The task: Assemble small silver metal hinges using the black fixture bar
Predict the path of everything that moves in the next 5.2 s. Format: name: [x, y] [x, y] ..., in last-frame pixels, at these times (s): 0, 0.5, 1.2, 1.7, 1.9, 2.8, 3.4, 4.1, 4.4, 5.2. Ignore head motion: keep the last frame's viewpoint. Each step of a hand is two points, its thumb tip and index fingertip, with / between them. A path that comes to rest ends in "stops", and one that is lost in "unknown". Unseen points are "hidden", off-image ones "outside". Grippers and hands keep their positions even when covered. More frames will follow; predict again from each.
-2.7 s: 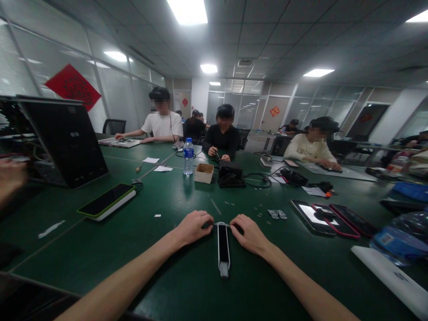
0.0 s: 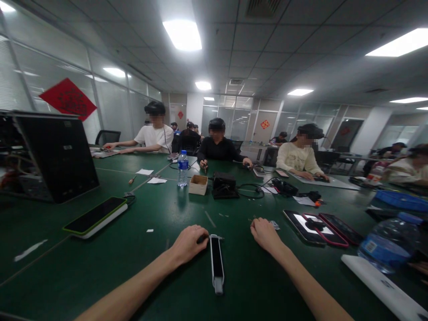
left hand: [207, 240]/[209, 239] [207, 239]/[208, 236] [208, 241]/[211, 235] [211, 238]/[213, 240] [202, 232]/[203, 232] [200, 231]/[198, 232] [202, 231]/[198, 232] [202, 231]/[198, 232] [202, 232]/[201, 234] [205, 239]/[205, 238]
right hand: [253, 227]/[252, 229] [250, 230]/[252, 235] [226, 235]/[222, 234] [225, 236]/[223, 232] [255, 213]/[259, 206] [270, 207]/[282, 206] [269, 208]/[281, 206] [268, 206]/[278, 201] [252, 214]/[252, 208] [226, 239]/[223, 239]

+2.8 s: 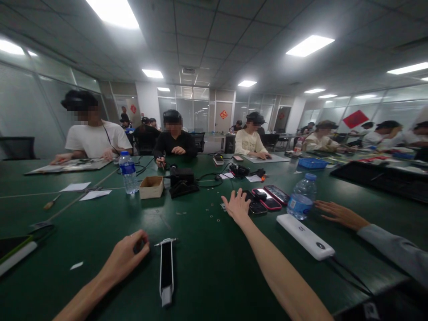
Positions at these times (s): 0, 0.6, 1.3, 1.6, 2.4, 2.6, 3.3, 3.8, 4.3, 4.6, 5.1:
left hand: [148, 245]/[147, 246] [149, 245]/[147, 246] [149, 244]/[147, 246] [149, 246]/[150, 247] [155, 252]/[155, 250] [154, 251]/[154, 250] [157, 251]/[162, 248] [157, 251]/[158, 250] stops
right hand: [224, 195]/[234, 191] [223, 196]/[234, 191] [221, 195]/[230, 188] [204, 207]/[205, 201] [179, 243]/[176, 243] [179, 243]/[176, 244] [178, 243]/[176, 243] [210, 218]/[208, 218] [214, 216]/[212, 218] [213, 216]/[212, 218] [202, 221]/[204, 223]

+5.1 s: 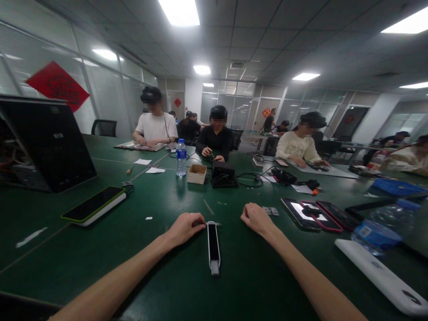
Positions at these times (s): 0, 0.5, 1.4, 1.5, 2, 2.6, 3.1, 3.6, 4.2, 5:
right hand: [243, 214]/[244, 216] [225, 223]/[224, 225] [222, 226]/[222, 227] [222, 226]/[221, 226] [223, 227]/[220, 225] [222, 227]/[220, 225] [222, 227]/[220, 225] [222, 226]/[220, 225] [221, 224]/[219, 227] [219, 224]/[219, 227]

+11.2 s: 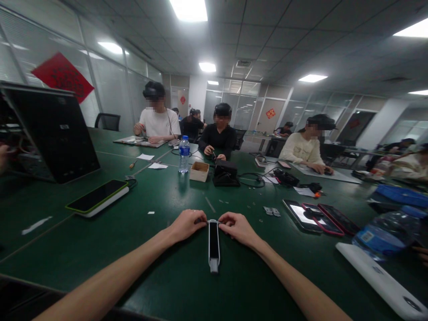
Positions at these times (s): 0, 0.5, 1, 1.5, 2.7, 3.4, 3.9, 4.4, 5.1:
right hand: [218, 226]/[218, 224] [219, 226]/[219, 223] [232, 217]/[229, 212] [263, 220]/[261, 221] [256, 213]/[253, 208] [226, 219]/[218, 218] [225, 219]/[218, 218] [218, 222]/[215, 222] [222, 220]/[220, 218]

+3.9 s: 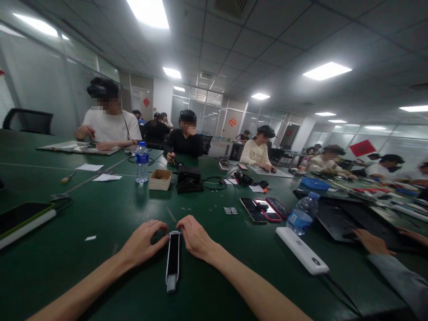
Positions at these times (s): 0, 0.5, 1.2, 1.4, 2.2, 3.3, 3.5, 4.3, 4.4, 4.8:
left hand: [168, 237]/[168, 231] [169, 235]/[170, 233] [165, 235]/[167, 233] [162, 238]/[163, 235] [163, 240]/[165, 238] [165, 237]/[166, 239] [166, 238]/[167, 239] [165, 234]/[166, 240] [166, 233]/[166, 240] [172, 228]/[167, 237]
right hand: [183, 229]/[176, 229] [175, 235]/[171, 235] [180, 231]/[178, 230] [187, 232]/[187, 233] [186, 236]/[185, 238] [185, 236]/[183, 238] [186, 236]/[183, 238] [186, 236]/[183, 239] [185, 237]/[183, 239] [186, 235]/[184, 236]

